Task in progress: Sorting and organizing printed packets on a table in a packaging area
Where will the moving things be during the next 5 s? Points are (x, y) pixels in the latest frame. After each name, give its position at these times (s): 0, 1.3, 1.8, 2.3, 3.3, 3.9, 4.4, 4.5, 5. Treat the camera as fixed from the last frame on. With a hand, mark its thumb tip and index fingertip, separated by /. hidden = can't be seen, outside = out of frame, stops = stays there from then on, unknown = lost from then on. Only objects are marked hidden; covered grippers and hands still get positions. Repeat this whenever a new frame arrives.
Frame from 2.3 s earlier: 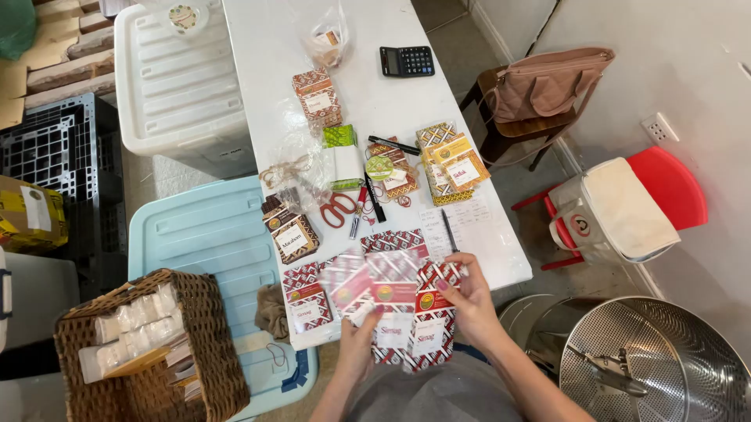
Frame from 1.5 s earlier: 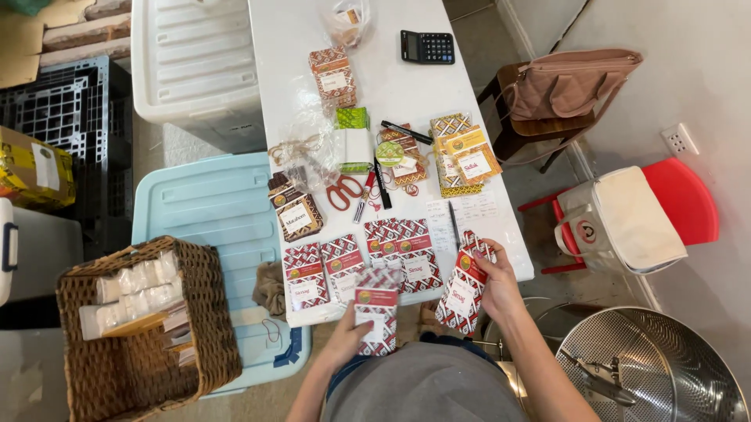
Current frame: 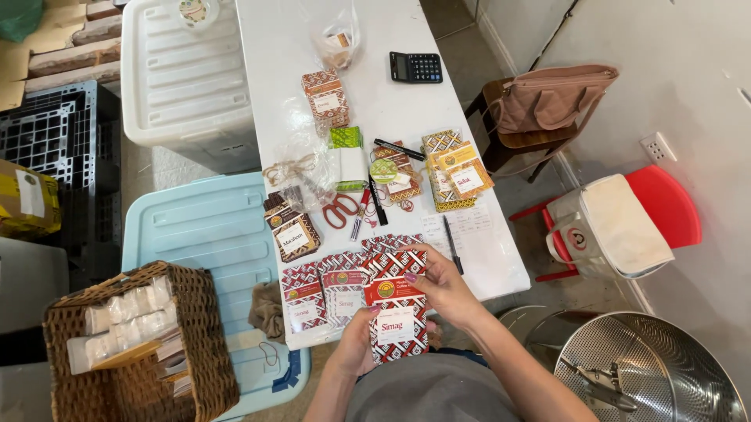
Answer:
left hand: (383, 307)/(407, 303) (385, 298)/(376, 279) (383, 296)/(375, 287) (372, 297)/(359, 297) (391, 308)/(384, 289) (379, 300)/(365, 287) (383, 303)/(374, 287) (387, 300)/(390, 305) (391, 306)/(382, 287)
right hand: (404, 276)/(399, 254) (407, 281)/(405, 268) (416, 277)/(413, 268) (416, 279)/(411, 263) (409, 285)/(406, 277) (419, 277)/(413, 261) (404, 288)/(406, 269) (409, 286)/(410, 261) (407, 285)/(405, 269)

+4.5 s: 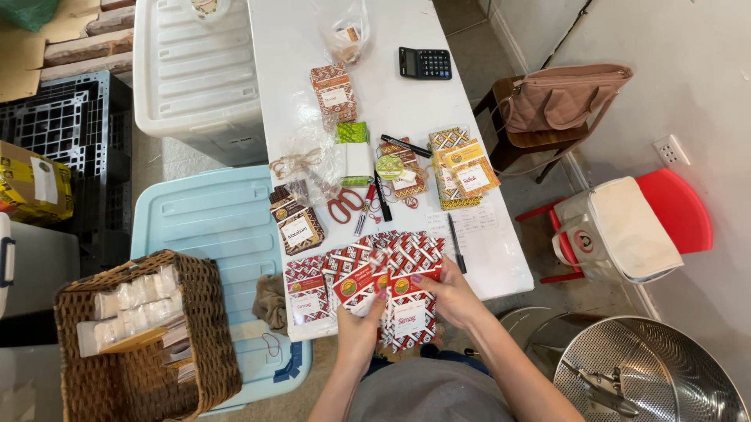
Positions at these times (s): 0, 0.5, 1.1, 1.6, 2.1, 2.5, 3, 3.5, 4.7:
small stack of red patterned Simag packets: (394, 294) (394, 295) (395, 294) (413, 317) (448, 320) (442, 273) (420, 264) (415, 261) (428, 259)
thick stack of red patterned Simag packets: (334, 265) (334, 265) (334, 265) (334, 265) (334, 265) (334, 265) (334, 265) (334, 265) (302, 271)
left hand: (389, 294)/(391, 300) (392, 300)/(384, 282) (385, 295)/(378, 285) (392, 301)/(389, 297) (443, 335)/(436, 312) (439, 307)/(436, 298) (411, 306)/(403, 291) (343, 304)/(343, 292) (353, 304)/(346, 275)
right hand: (410, 282)/(412, 257) (408, 280)/(408, 265) (414, 279)/(411, 273) (414, 306)/(410, 295) (449, 295)/(447, 275) (427, 287)/(456, 243) (414, 264)/(432, 234) (407, 259)/(426, 236) (359, 294)/(365, 281)

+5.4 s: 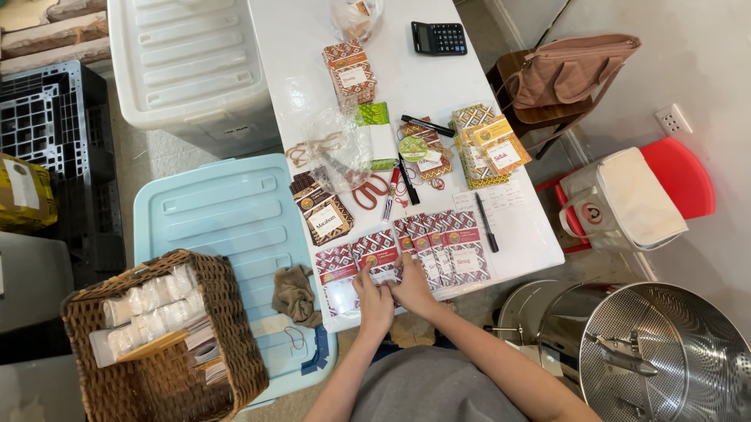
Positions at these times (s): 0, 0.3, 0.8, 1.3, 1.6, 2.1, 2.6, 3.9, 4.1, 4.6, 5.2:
thick stack of red patterned Simag packets: (377, 263) (375, 264) (388, 294) (397, 317) (413, 284) (428, 265) (428, 265) (415, 269) (414, 270) (411, 292) (424, 300)
left hand: (384, 288)/(372, 262) (383, 285)/(369, 263) (383, 297)/(389, 278) (394, 328)/(408, 292) (411, 287)/(423, 271) (427, 269)/(437, 258) (429, 272)/(439, 263) (416, 273)/(426, 265) (415, 273)/(425, 265) (416, 294)/(416, 282) (424, 308)/(416, 283)
right hand: (388, 283)/(396, 267) (394, 279)/(399, 265) (404, 304)/(402, 285) (437, 289)/(444, 289) (456, 259)/(468, 242) (449, 262)/(462, 236) (454, 259)/(466, 238) (444, 257)/(448, 252) (447, 255)/(452, 251) (435, 275)/(438, 270) (436, 282)/(444, 281)

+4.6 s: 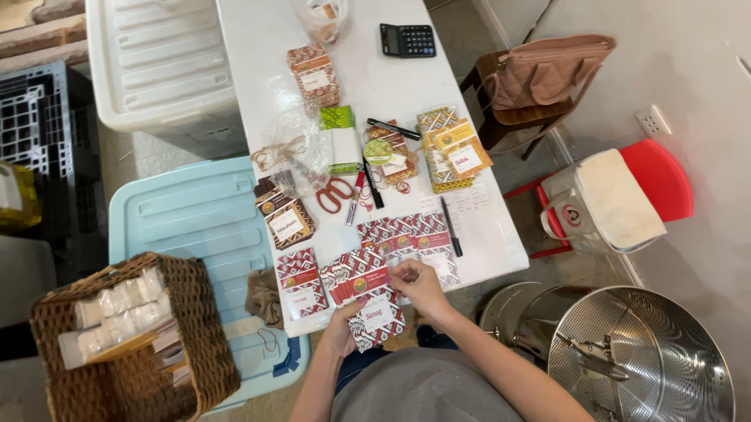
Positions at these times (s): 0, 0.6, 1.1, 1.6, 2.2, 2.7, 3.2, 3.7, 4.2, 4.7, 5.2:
thick stack of red patterned Simag packets: (365, 299) (369, 308) (382, 320) (368, 333) (367, 319) (363, 308) (354, 306) (360, 305) (361, 301) (354, 306) (356, 310)
left hand: (368, 301)/(372, 288) (368, 316)/(366, 290) (370, 332)/(364, 303) (391, 336)/(384, 324) (389, 330)/(362, 305) (382, 318)/(352, 295) (365, 309)/(359, 313) (373, 311)/(343, 289) (381, 312)/(338, 283) (373, 307)/(331, 286) (376, 315)/(343, 291)
right hand: (389, 281)/(392, 276) (381, 290)/(389, 289) (393, 317)/(389, 302) (387, 336)/(391, 272) (393, 293)/(400, 287) (395, 283)/(400, 281) (403, 289)/(398, 254) (403, 291)/(406, 290) (404, 276)/(403, 272) (416, 288)/(410, 284) (400, 281)/(396, 279)

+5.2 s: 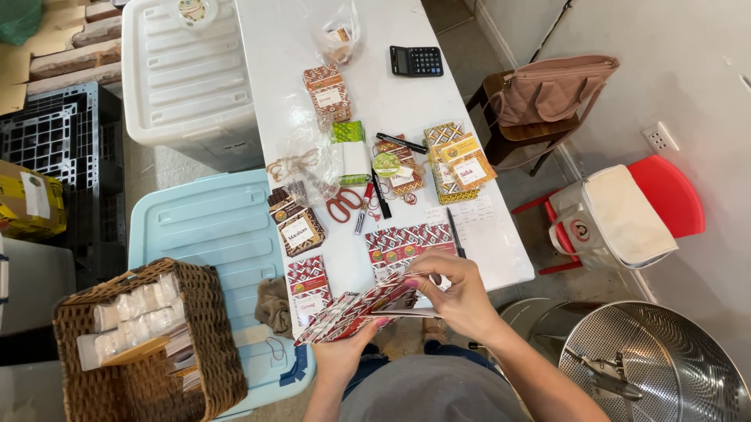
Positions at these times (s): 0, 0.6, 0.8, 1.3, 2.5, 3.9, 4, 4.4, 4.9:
thick stack of red patterned Simag packets: (364, 309) (358, 309) (365, 310) (357, 309) (356, 315) (341, 297) (341, 295) (339, 289) (354, 295)
left hand: (383, 317)/(352, 294) (373, 314)/(353, 297) (387, 322)/(360, 294) (375, 317)/(352, 298) (367, 328)/(352, 299) (364, 310)/(343, 283) (364, 311)/(348, 288) (362, 303)/(352, 285) (366, 301)/(343, 274)
right hand: (406, 281)/(402, 279) (435, 282)/(414, 281) (406, 293)/(423, 291) (407, 292)/(407, 296) (412, 281)/(403, 285) (391, 308)/(378, 302) (387, 306)/(374, 302) (393, 286)/(375, 288) (392, 291)/(408, 285)

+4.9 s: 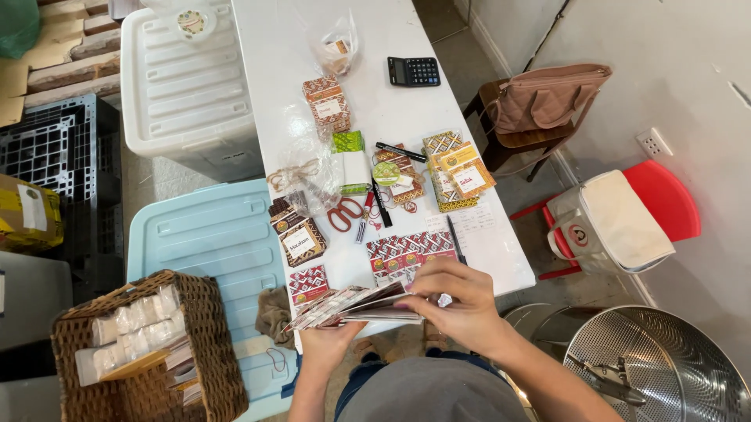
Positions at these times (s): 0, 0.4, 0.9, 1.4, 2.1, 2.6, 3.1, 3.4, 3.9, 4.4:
thick stack of red patterned Simag packets: (357, 305) (355, 307) (359, 303) (356, 307) (354, 310) (360, 315) (359, 318) (364, 321) (361, 326) (365, 328)
left hand: (368, 310)/(345, 283) (369, 310)/(341, 286) (379, 311)/(342, 285) (370, 310)/(344, 291) (371, 308)/(353, 293) (376, 312)/(359, 304) (366, 316)/(346, 302) (374, 317)/(365, 303) (362, 320)/(358, 304) (357, 319)/(353, 311)
right hand: (396, 300)/(412, 294) (403, 295)/(399, 296) (416, 274)/(413, 273) (409, 283)/(412, 276) (415, 295)/(413, 294) (397, 288)/(398, 288) (403, 301)/(402, 303) (400, 309)/(402, 281) (397, 299)/(400, 301) (408, 296)/(414, 299)

